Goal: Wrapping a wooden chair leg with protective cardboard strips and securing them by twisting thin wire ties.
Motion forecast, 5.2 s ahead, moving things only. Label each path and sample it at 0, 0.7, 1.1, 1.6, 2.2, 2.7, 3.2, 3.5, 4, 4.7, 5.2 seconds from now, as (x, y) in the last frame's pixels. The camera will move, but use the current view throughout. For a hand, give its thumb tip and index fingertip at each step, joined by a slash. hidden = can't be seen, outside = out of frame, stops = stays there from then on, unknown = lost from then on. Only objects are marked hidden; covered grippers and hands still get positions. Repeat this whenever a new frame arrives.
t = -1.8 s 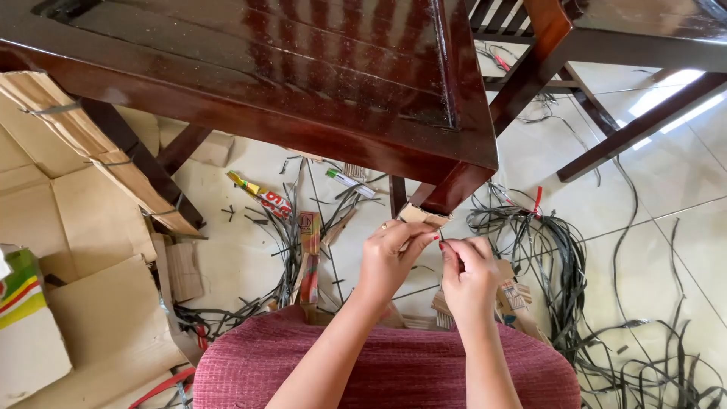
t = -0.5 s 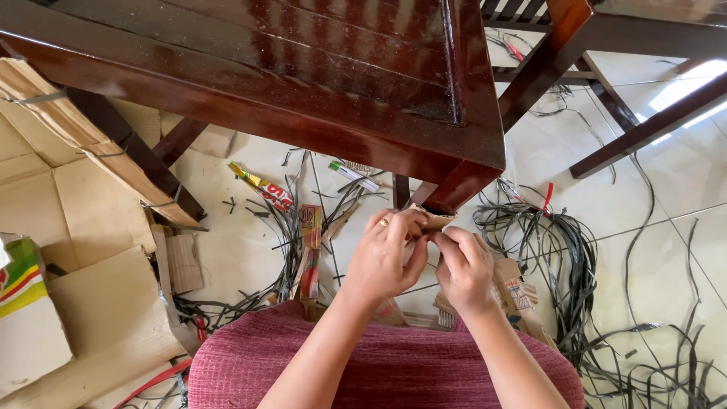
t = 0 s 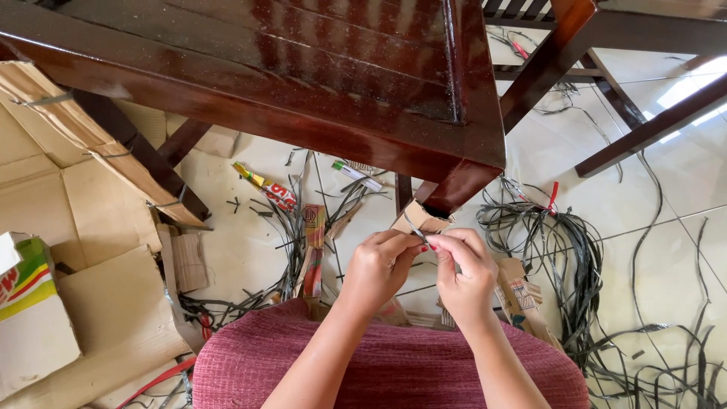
black plastic tie strip: (418, 233) (427, 227) (427, 238) (420, 238) (432, 234) (433, 236) (432, 230) (431, 227) (435, 231) (432, 228) (427, 229)
left hand: (420, 244)/(423, 243) (402, 232)/(408, 234) (412, 230)/(420, 243) (406, 227)/(417, 241) (413, 239)/(423, 243) (416, 236)/(409, 241) (420, 239)/(414, 227) (418, 240)/(406, 206) (418, 242)/(403, 212) (414, 244)/(399, 206) (415, 245)/(397, 213)
right hand: (436, 237)/(428, 240) (450, 223)/(453, 232) (428, 250)/(429, 257) (439, 237)/(438, 250) (437, 245)/(431, 255) (424, 248)/(424, 256) (425, 233)/(433, 238) (425, 235)/(424, 235) (436, 240)/(432, 243) (426, 234)/(426, 237) (424, 235)/(423, 237)

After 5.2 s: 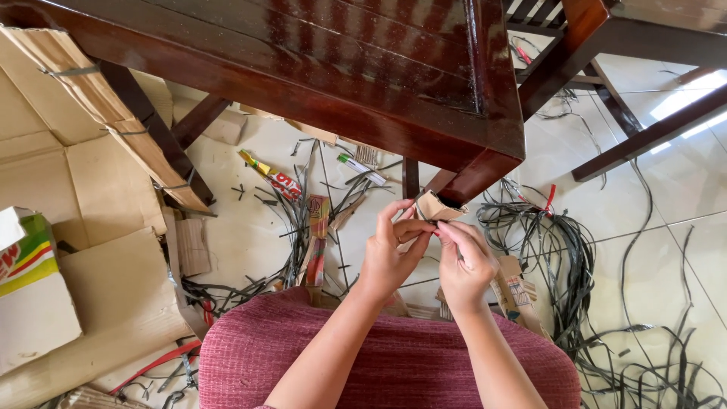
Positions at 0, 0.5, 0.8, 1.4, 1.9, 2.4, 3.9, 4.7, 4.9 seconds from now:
black-handled scissors: hidden hidden hidden hidden hidden hidden (368, 303) (467, 298) (464, 292)
left hand: (428, 234)/(412, 202) (423, 235)/(403, 199) (432, 242)/(405, 197) (434, 237)/(404, 208) (425, 239)/(401, 224) (412, 225)/(397, 219) (384, 354)/(374, 361) (422, 231)/(420, 224) (423, 237)/(424, 229)
right hand: (439, 224)/(438, 225) (439, 230)/(438, 232) (441, 233)/(434, 232) (436, 232)/(436, 226) (441, 233)/(443, 237) (450, 230)/(458, 247) (380, 307)/(381, 297) (494, 333)/(452, 322) (484, 320)/(445, 307)

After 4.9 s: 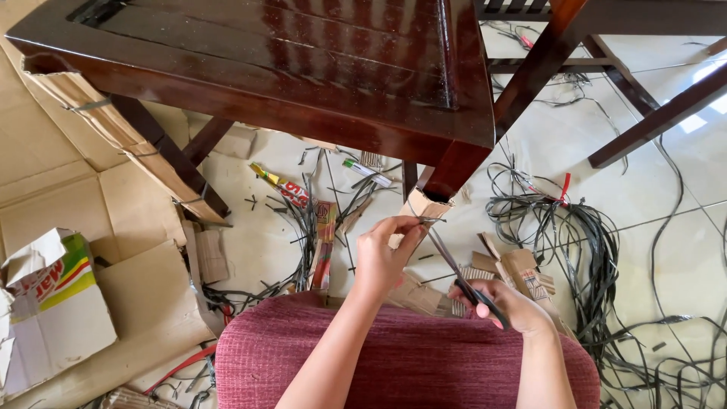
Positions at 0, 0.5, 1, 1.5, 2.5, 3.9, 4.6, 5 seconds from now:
black-handled scissors: (465, 283) (467, 273) (463, 268) (499, 284) (461, 269) (480, 280) (449, 297) (398, 286)
left hand: (417, 230)/(418, 223) (419, 232)/(415, 228) (419, 234)/(417, 232) (431, 218)/(433, 214) (416, 227)/(414, 223) (431, 227)/(431, 226) (356, 220)/(357, 215) (310, 237)/(308, 232)
right hand: (483, 309)/(449, 299) (474, 311)/(481, 304) (462, 294)/(477, 298) (497, 304)/(490, 313) (473, 296)/(463, 295) (478, 308)/(485, 308) (446, 321)/(456, 308) (403, 303)/(417, 303)

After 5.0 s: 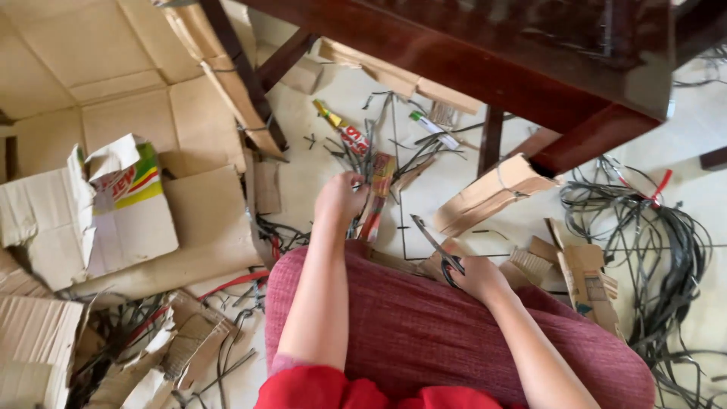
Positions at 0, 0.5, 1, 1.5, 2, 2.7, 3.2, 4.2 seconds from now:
black-handled scissors: (445, 256) (445, 263) (442, 266) (443, 265) (455, 275) stops
black plastic tie strip: hidden hidden hidden (383, 165) (447, 257) (488, 231) (590, 223) (535, 188)
left hand: (367, 188)/(365, 183) (374, 197)/(369, 197) (380, 213)/(375, 211) (387, 211)/(383, 209) (428, 262)/(444, 265) (472, 211)/(469, 192) (494, 237)/(473, 188) (459, 165)/(444, 153)
right hand: (448, 273)/(462, 277) (452, 286)/(464, 282) (453, 285)/(463, 281) (453, 285)/(463, 281) (452, 255)/(455, 256) (509, 265)/(506, 261) (617, 256)/(621, 245) (550, 177)/(550, 190)

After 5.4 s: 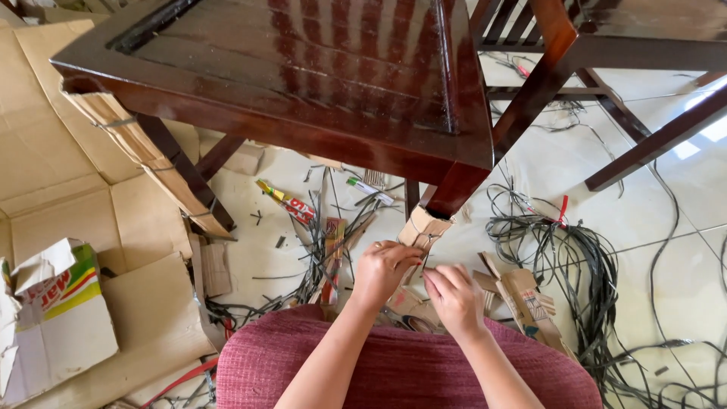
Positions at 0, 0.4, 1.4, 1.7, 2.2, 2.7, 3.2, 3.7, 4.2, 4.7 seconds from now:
black plastic tie strip: (424, 262) (414, 265) (417, 258) (415, 260) (414, 253) (409, 251) (405, 255) (408, 250) (406, 253) (411, 264)
left hand: (418, 258)/(419, 252) (418, 259)/(420, 257) (406, 266)/(410, 246) (410, 270)/(409, 262) (399, 256)/(401, 254) (392, 247)/(397, 246) (399, 245)/(402, 246) (402, 260)/(408, 260) (396, 252)/(397, 252) (396, 250)/(396, 251)
right hand: (423, 277)/(430, 272) (417, 266)/(415, 268) (428, 261)/(422, 263) (423, 264)/(419, 265) (432, 252)/(428, 254) (428, 268)/(421, 270) (412, 277)/(406, 280) (419, 259)/(416, 261) (421, 270)/(418, 275) (431, 268)/(425, 273)

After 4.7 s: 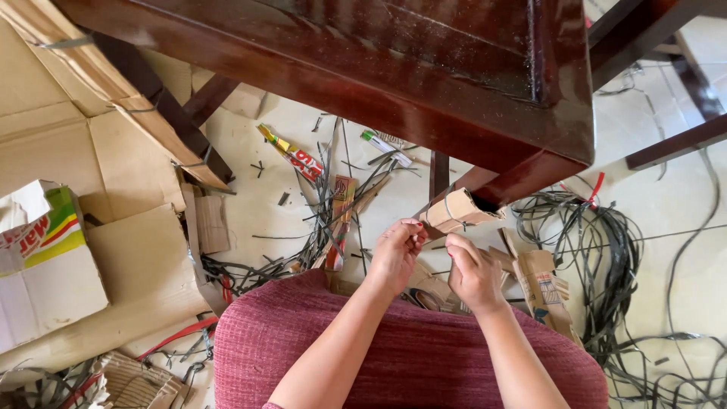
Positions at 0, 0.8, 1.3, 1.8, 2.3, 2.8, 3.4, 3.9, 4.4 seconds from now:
black plastic tie strip: (434, 243) (441, 244) (439, 242) (436, 236) (439, 235) (437, 232) (435, 237) (435, 237) (434, 228)
left hand: (419, 226)/(420, 227) (439, 241)/(442, 236) (438, 240)/(423, 224) (430, 238)/(422, 224) (429, 240)/(423, 219) (427, 240)/(418, 209) (428, 233)/(410, 232) (424, 228)/(413, 239) (425, 232)/(402, 222)
right hand: (456, 249)/(449, 254) (439, 261)/(441, 256) (442, 250)/(431, 254) (443, 239)/(434, 245) (443, 235)/(443, 243) (444, 233)/(444, 237) (438, 248)/(432, 257) (446, 252)/(440, 261) (446, 247)/(450, 259)

